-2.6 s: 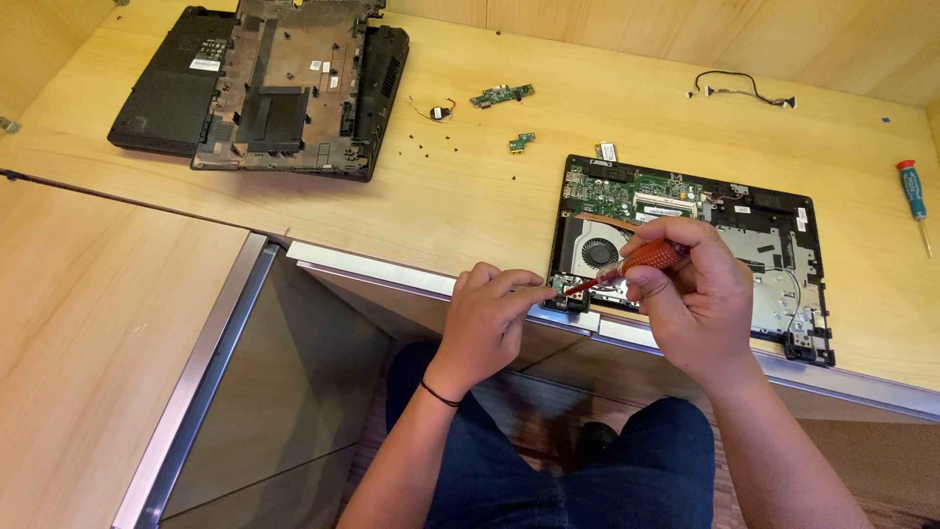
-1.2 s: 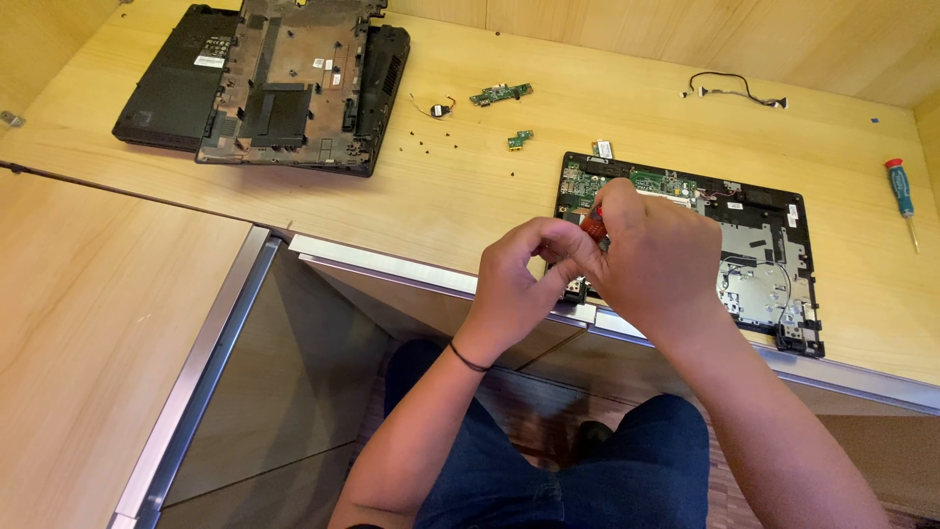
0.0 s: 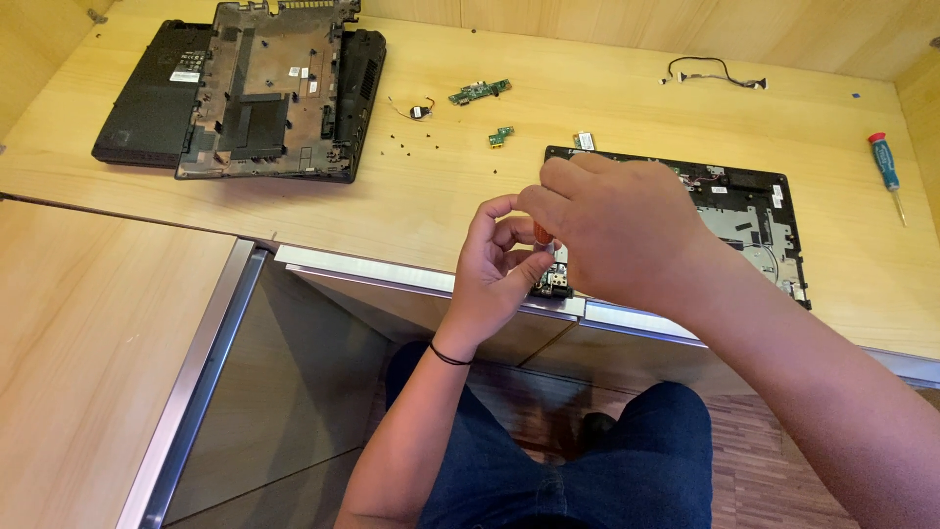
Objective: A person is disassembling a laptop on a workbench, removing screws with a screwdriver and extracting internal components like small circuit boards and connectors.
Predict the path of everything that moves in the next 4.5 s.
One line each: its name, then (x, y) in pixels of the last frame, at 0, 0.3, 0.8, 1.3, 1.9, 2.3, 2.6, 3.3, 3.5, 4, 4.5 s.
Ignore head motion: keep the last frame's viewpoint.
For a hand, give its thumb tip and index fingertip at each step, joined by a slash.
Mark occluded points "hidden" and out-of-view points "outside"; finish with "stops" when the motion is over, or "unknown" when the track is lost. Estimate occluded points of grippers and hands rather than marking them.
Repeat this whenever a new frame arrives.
red-handled screwdriver: (543, 235) hidden hidden hidden hidden (669, 230) (900, 223) (858, 233) stops
open laptop chassis with motherboard and fan: (673, 235) (679, 235) (682, 237) (677, 233) (679, 237) (678, 233) (683, 232) (697, 229) stops
left hand: (552, 255)/(527, 207) (552, 253)/(528, 211) (561, 257)/(535, 219) (552, 256)/(530, 211) (551, 248)/(538, 220) (542, 274)/(555, 256) (546, 279)/(562, 266) (554, 275)/(570, 263) (554, 276)/(570, 261) (555, 277)/(570, 266) (560, 274)/(575, 259)
right hand: (576, 240)/(545, 219) (545, 246)/(536, 204) (540, 261)/(550, 223) (582, 263)/(522, 236) (568, 254)/(571, 245) (711, 229)/(697, 217) outside (870, 259)/(883, 241) stops

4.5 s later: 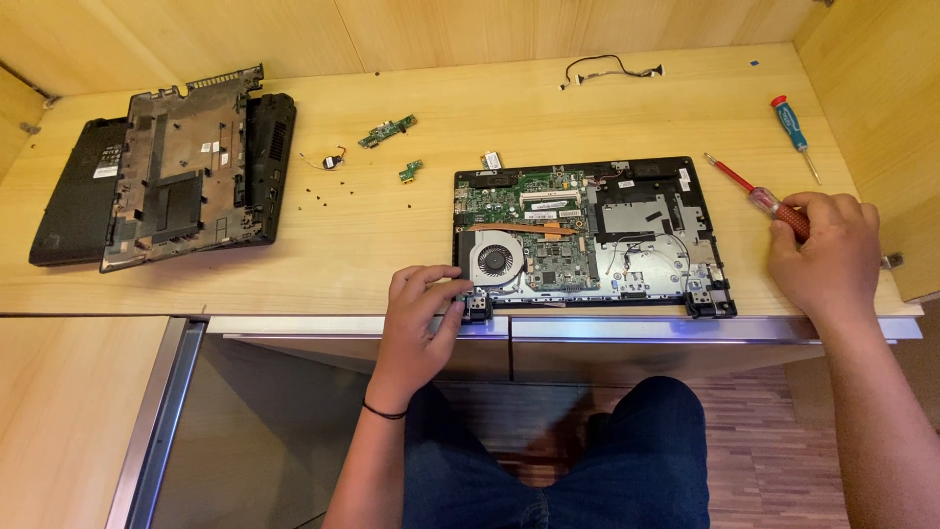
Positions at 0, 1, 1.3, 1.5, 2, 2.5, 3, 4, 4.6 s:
red-handled screwdriver: (764, 200) (763, 199) (762, 198) (762, 200) (765, 202) (629, 221) (596, 220) (622, 226) (780, 221)
left hand: (459, 303)/(471, 285) (519, 227)/(512, 232) (505, 221)/(519, 229) (501, 234)/(512, 238) (489, 219)/(504, 220) (481, 228)/(495, 227) (485, 230)/(497, 221) (498, 237)/(512, 229) (516, 234)/(529, 242)
right hand: (784, 224)/(787, 207) (783, 221)/(786, 204) (783, 221)/(786, 203) (782, 221)/(787, 203) (795, 224)/(791, 201) (659, 216)/(648, 209) (621, 213)/(611, 209) (663, 231)/(640, 210) (812, 241)/(804, 218)

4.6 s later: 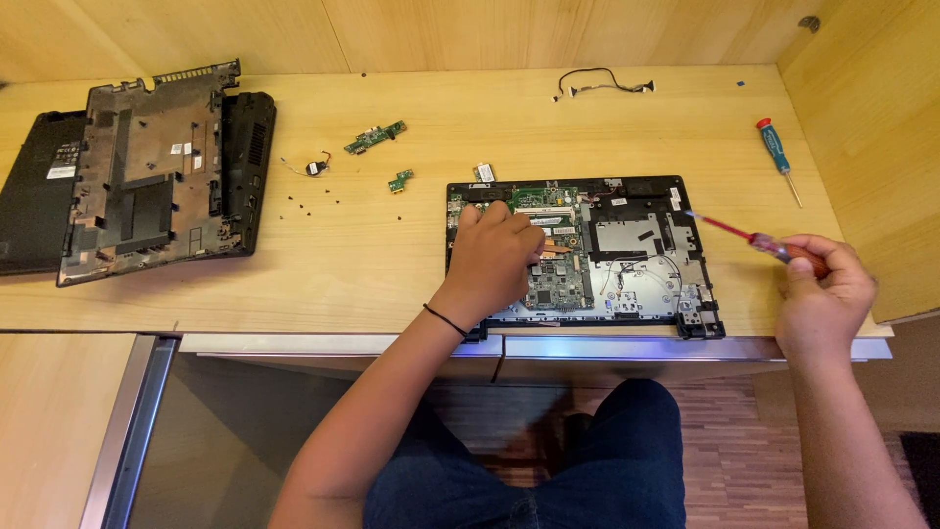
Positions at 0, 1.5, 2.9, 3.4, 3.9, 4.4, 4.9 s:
red-handled screwdriver: (767, 244) (591, 242) (583, 244) (583, 248) (585, 251) (585, 253) (602, 242)
left hand: (512, 251)/(526, 260) (417, 220)/(422, 218) (417, 216)/(421, 215) (441, 225)/(445, 222) (449, 232)/(453, 227) (464, 242)/(468, 236) (502, 274)/(513, 260)
right hand: (796, 264)/(790, 242) (600, 244)/(610, 235) (596, 246)/(602, 234) (594, 252)/(597, 238) (595, 257)/(597, 240) (594, 258)/(596, 243) (607, 248)/(612, 232)

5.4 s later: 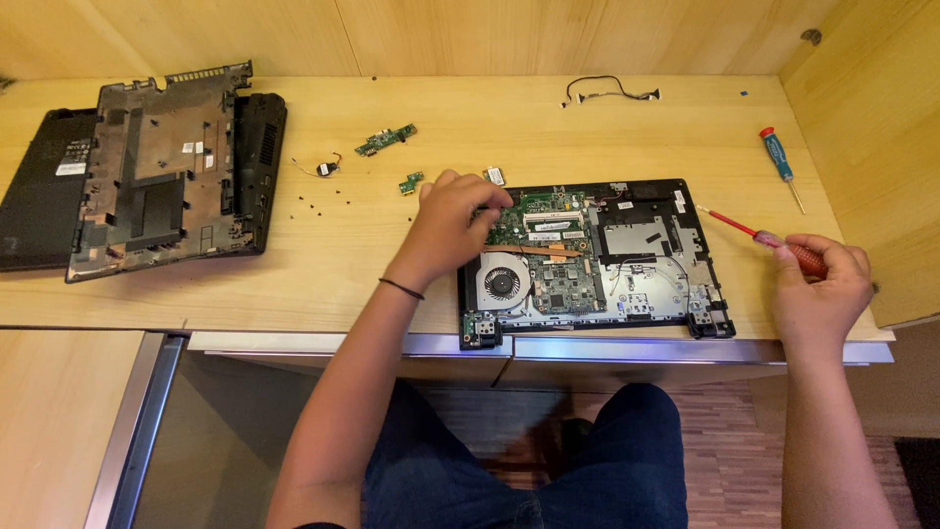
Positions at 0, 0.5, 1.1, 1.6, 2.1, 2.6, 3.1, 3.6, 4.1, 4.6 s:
red-handled screwdriver: (770, 240) (726, 201) stops
left hand: (495, 213)/(508, 211) (480, 216)/(493, 204) (468, 214)/(481, 215) (458, 198)/(468, 199) (467, 200)/(473, 203) (466, 202)/(472, 202) (465, 201)/(472, 202) (465, 201)/(470, 202) (464, 200)/(471, 200) (457, 193)/(464, 192)
right hand: (782, 249)/(793, 237) (690, 287)/(697, 259) (649, 271)/(640, 251) (516, 252)/(524, 249) (507, 254)/(517, 250) (506, 264)/(514, 258) (497, 271)/(498, 262) (500, 269)/(495, 258) (508, 262)/(501, 256) (521, 257)/(518, 251)

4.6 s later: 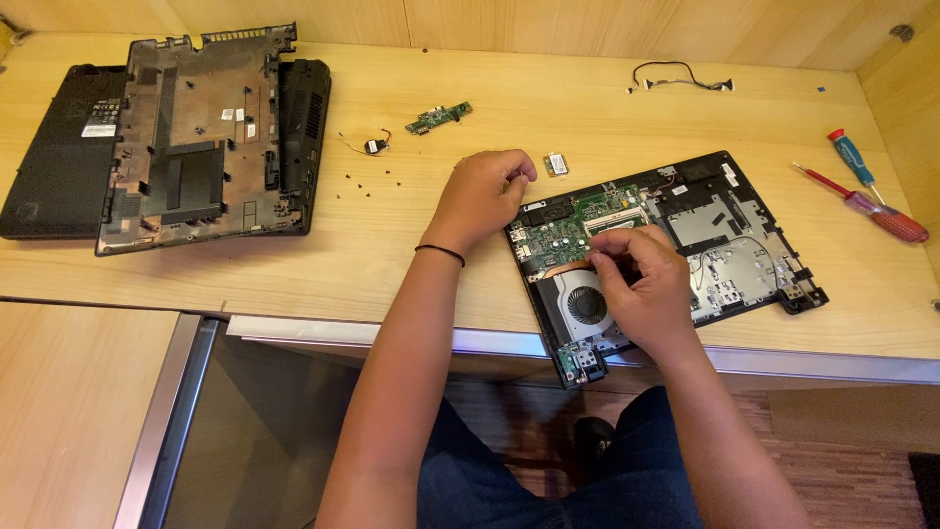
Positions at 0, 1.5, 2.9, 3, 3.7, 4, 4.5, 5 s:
left hand: (522, 182)/(530, 182) (540, 182)/(545, 178) (593, 253)/(599, 255) (593, 256)/(595, 258) (582, 247)/(580, 241) (583, 252)/(579, 244) (552, 224)/(553, 218) (548, 245)/(547, 237)
right hand: (595, 257)/(594, 249) (590, 262)/(594, 254) (600, 254)/(621, 247) (599, 256)/(619, 246) (592, 258)/(597, 250) (590, 253)/(594, 249) (615, 257)/(616, 258) (593, 272)/(589, 272)

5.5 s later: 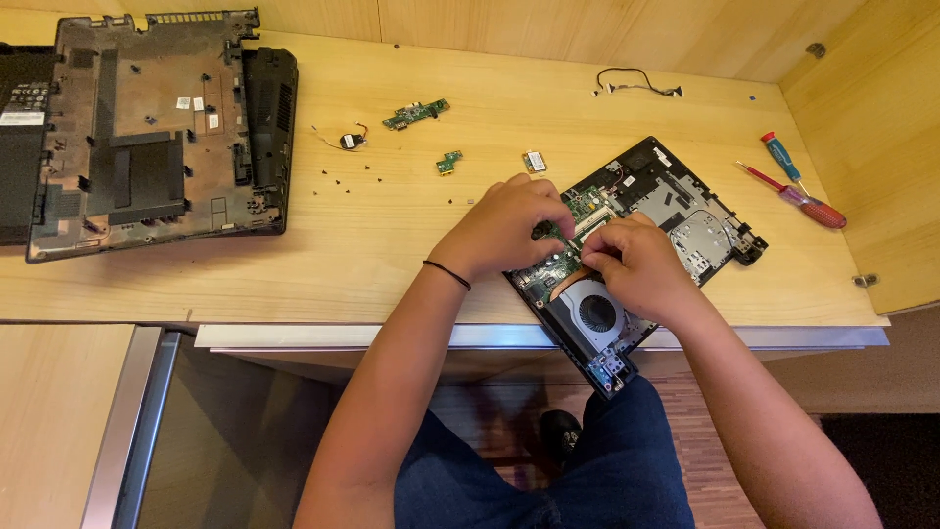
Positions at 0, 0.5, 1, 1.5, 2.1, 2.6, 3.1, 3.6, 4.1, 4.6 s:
left hand: (560, 247)/(565, 242) (574, 256)/(571, 255) (572, 270)/(571, 265) (573, 270)/(572, 266) (549, 256)/(553, 257) (553, 265)/(563, 272) (554, 264)/(559, 266) (555, 263)/(558, 264) (557, 265)/(563, 265) (562, 267)/(561, 264)
right hand: (586, 259)/(585, 260) (589, 252)/(586, 255) (585, 264)/(589, 269) (584, 270)/(588, 271) (575, 271)/(583, 272) (572, 267)/(582, 269) (569, 268)/(576, 268) (572, 269)/(577, 264) (576, 272)/(577, 273) (581, 270)/(578, 271)

